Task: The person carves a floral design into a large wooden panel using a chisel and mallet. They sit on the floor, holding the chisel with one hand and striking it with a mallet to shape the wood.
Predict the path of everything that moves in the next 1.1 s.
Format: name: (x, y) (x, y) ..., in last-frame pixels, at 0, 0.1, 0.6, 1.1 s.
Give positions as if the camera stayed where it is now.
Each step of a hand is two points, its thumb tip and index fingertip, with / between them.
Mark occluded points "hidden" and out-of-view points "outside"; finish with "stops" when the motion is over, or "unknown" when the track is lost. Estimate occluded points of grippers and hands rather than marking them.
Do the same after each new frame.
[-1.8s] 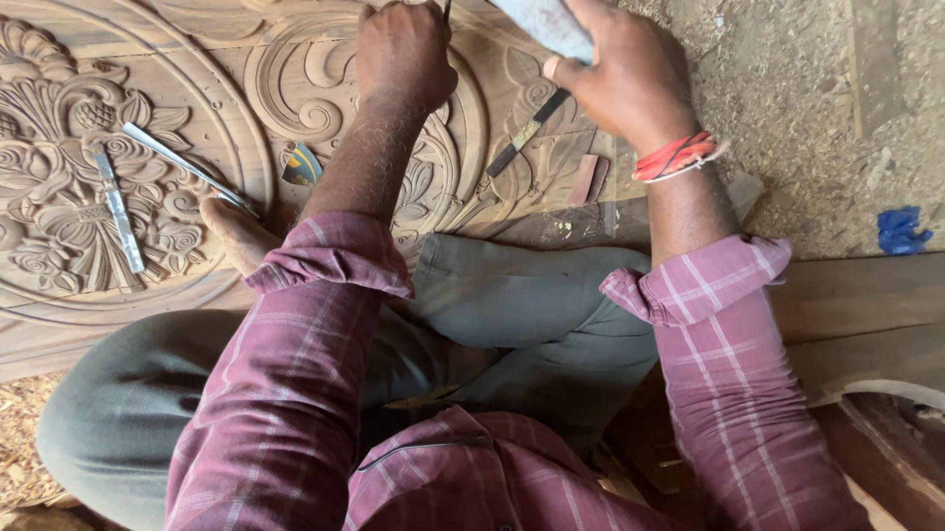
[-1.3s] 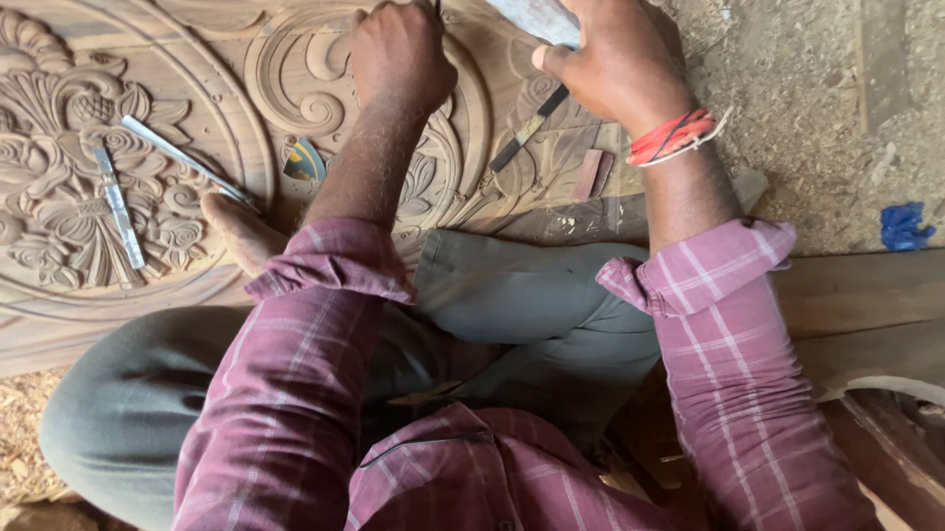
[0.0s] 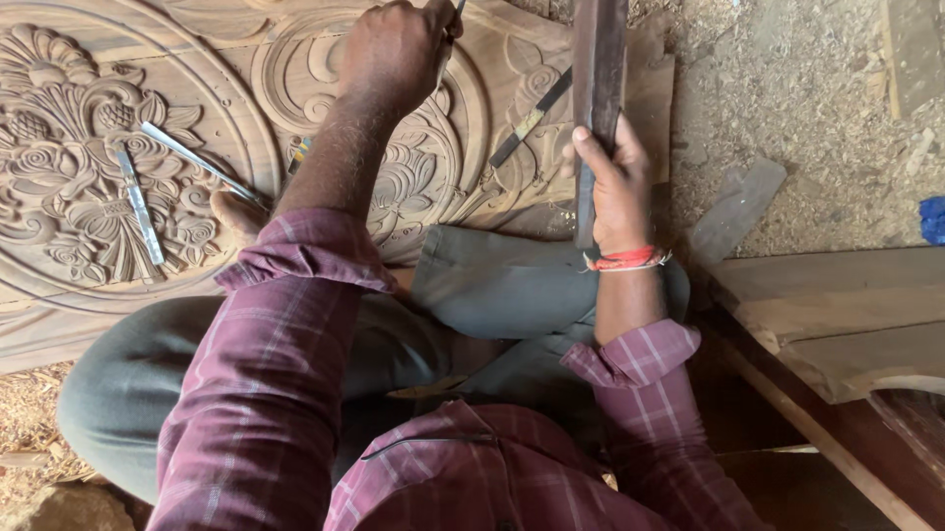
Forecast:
dark wooden bar mallet: (598, 96) (601, 96) (589, 96) (568, 75)
thin dark steel chisel: (450, 35) (451, 36) (448, 52) (474, 34)
left hand: (451, 37)/(440, 18) (451, 37)/(441, 18) (453, 38)/(444, 14) (460, 49)/(460, 35)
right hand: (576, 132)/(579, 116) (579, 125)/(581, 108) (567, 126)/(573, 101) (557, 124)/(604, 66)

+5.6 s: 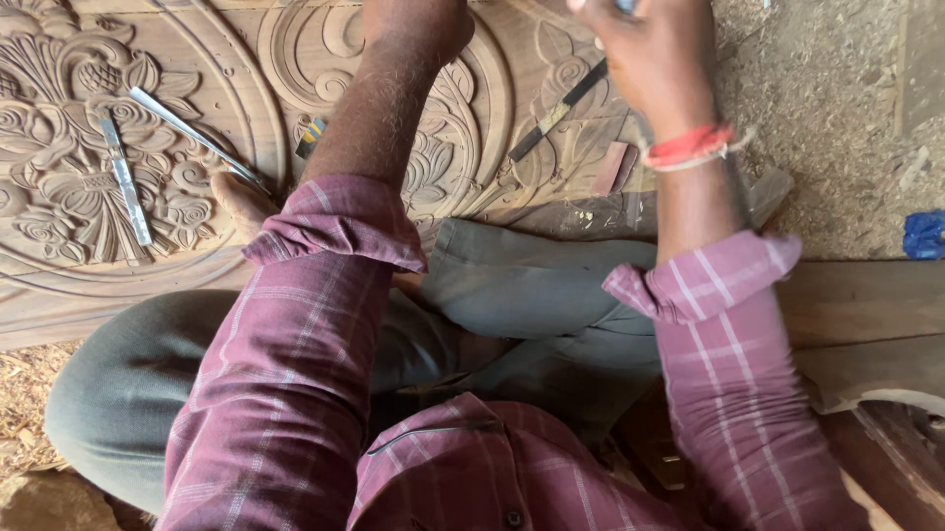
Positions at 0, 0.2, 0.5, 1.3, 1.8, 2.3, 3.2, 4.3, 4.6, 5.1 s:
dark wooden bar mallet: (625, 4) outside (626, 33) (650, 123) (666, 139) (747, 135) hidden (693, 129) stops
thin dark steel chisel: hidden hidden hidden (361, 9) (361, 115) hidden hidden (394, 204) stops
folded reddish sandpaper piece: (616, 168) (616, 168) (616, 168) (616, 168) (616, 168) (616, 168) (616, 168) (639, 171) (593, 156) (477, 79)
left hand: (444, 12)/(446, 1) (437, 5)/outside (437, 10)/(432, 0) (384, 35)/(395, 31) (389, 146)/(372, 132) (407, 156)/(361, 145) (455, 157)/(410, 146) (396, 91)/(375, 73) (402, 102)/(369, 70) (390, 103)/(344, 81)

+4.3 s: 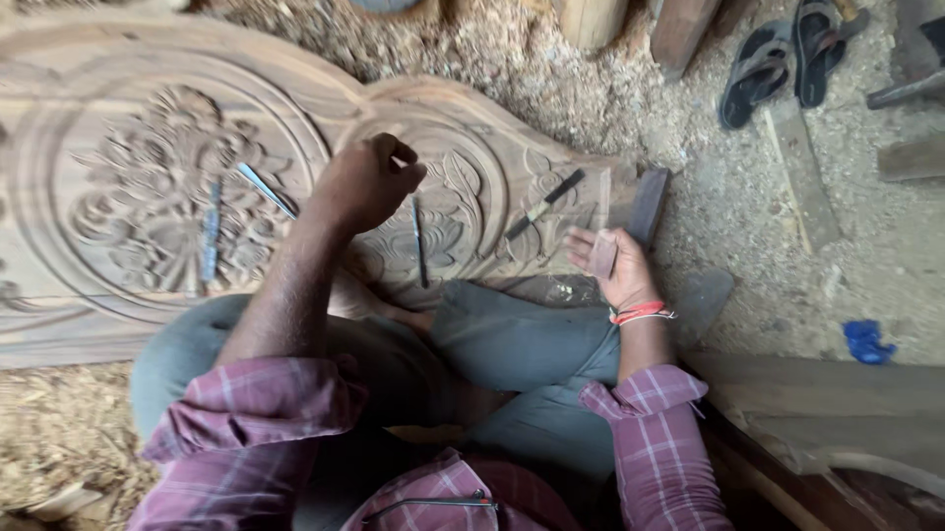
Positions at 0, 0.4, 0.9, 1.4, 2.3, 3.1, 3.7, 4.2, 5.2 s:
thin dark steel chisel: (419, 242) (419, 242) (419, 242) (419, 242) (419, 242) (410, 246) (412, 222) (420, 210) (494, 200)
folded reddish sandpaper piece: (602, 255) (565, 244) (475, 180) (468, 168) (455, 149) (513, 249) stops
left hand: (428, 166)/(413, 159) (429, 179)/(407, 161) (423, 175)/(391, 163) (430, 192)/(398, 178) (427, 207)/(405, 195) (420, 239)/(390, 236) (422, 222)/(400, 227) (426, 209)/(420, 201) (541, 222)/(528, 226)
right hand: (607, 227)/(590, 226) (567, 238)/(566, 237) (476, 181)/(481, 177) (473, 172)/(476, 168) (454, 152)/(454, 149) (599, 245)/(618, 235) (595, 257)/(636, 248) (600, 260)/(625, 256) (637, 214)/(632, 205)

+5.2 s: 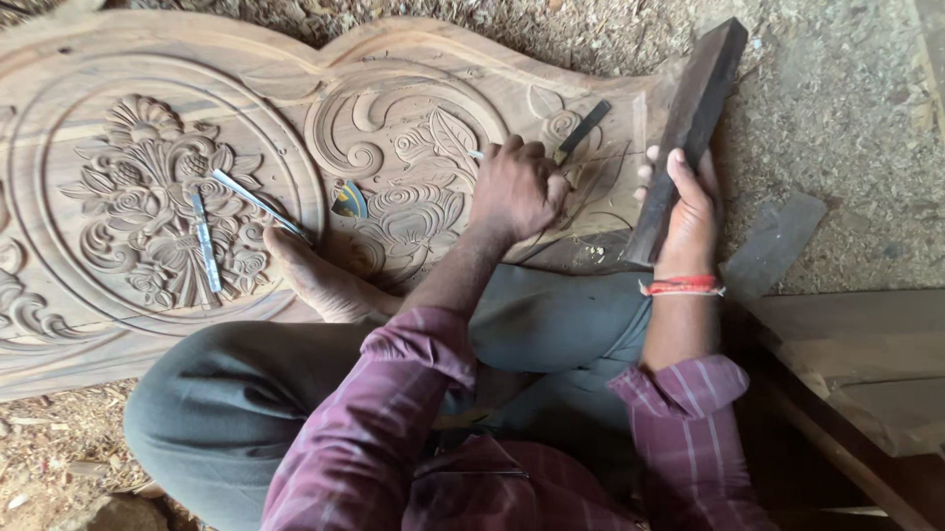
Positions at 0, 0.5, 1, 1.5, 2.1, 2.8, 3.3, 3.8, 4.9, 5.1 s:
dark wooden bar mallet: (690, 136) (658, 127) (559, 192) (564, 175) (577, 157) (562, 155) (600, 150) (601, 151) (601, 169) (599, 170)
thin dark steel chisel: (495, 158) (480, 152) (479, 154) (482, 149) (499, 140) (499, 131) (499, 147) hidden (394, 164) (395, 165)
left hand: (554, 176)/(542, 179) (541, 156)/(536, 169) (545, 160)/(530, 179) (542, 137)/(537, 147) (534, 114)/(530, 125) (531, 102)/(522, 116) (539, 132)/(530, 135) (502, 115)/(495, 110) (408, 153)/(403, 143) (409, 154)/(405, 143)
right hand: (678, 151)/(673, 137) (643, 162)/(658, 131) (530, 230)/(580, 197) (534, 219)/(587, 183) (546, 210)/(604, 165) (548, 205)/(591, 154) (581, 180)/(635, 143) (581, 178)/(631, 142) (571, 182)/(619, 145) (569, 183)/(618, 146)

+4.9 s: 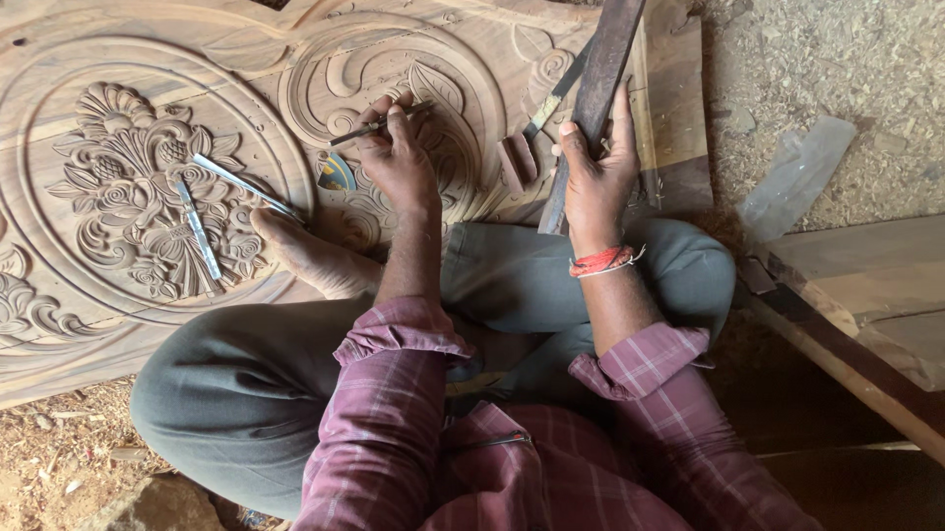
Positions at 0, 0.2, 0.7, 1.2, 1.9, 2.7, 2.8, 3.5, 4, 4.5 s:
dark wooden bar mallet: (594, 103) (591, 104) (586, 107) (398, 89) (393, 92) (686, 37) (676, 43) (660, 62) stops
thin dark steel chisel: (378, 125) (379, 126) (382, 124) (363, 118) (373, 125) (384, 131) (375, 131) (411, 168) (371, 220) (371, 220)
flat blade with yellow tape: (551, 103) (551, 103) (551, 103) (551, 103) (551, 103) (551, 103) (551, 103) (551, 103) (568, 68) (467, 47)
left hand: (391, 111)/(386, 101) (393, 112)/(387, 100) (396, 111)/(390, 99) (410, 113)/(403, 111) (412, 103)/(401, 90) (378, 162)/(374, 164) (375, 159)/(368, 161) (409, 170)/(402, 169) (385, 78)/(379, 54) outside
right hand: (565, 124)/(616, 76) (563, 125)/(615, 78) (555, 130)/(610, 78) (469, 156)/(462, 93) (451, 109)/(396, 62) (653, 102)/(688, 82) (646, 113)/(683, 88) (599, 104)/(595, 92) (560, 106)/(546, 92) (482, 48)/(491, 39)

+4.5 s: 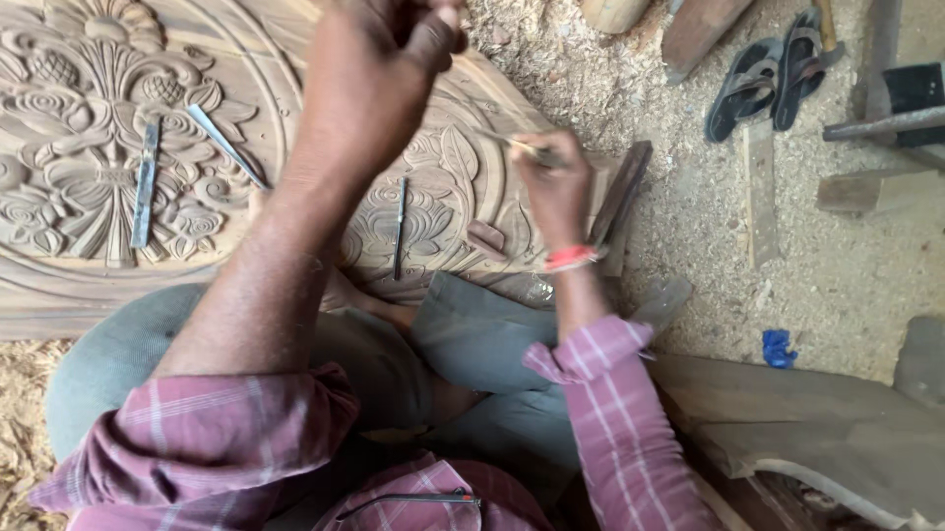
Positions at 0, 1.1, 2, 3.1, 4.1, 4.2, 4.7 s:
flat blade with yellow tape: (520, 146) (504, 174) (491, 189) (506, 185) (510, 177) (514, 194) (488, 166)
left hand: (448, 12)/(453, 22) (432, 127)/(417, 113) (428, 130)/(408, 118) (416, 146)/(407, 142) (416, 159)/(408, 155) (411, 159)/(405, 162) (421, 155)/(405, 148)
right hand: (519, 150)/(530, 147) (490, 152)/(479, 142) (481, 176)/(471, 159) (491, 169)/(483, 157) (496, 165)/(488, 153) (499, 176)/(490, 163) (477, 150)/(475, 132)

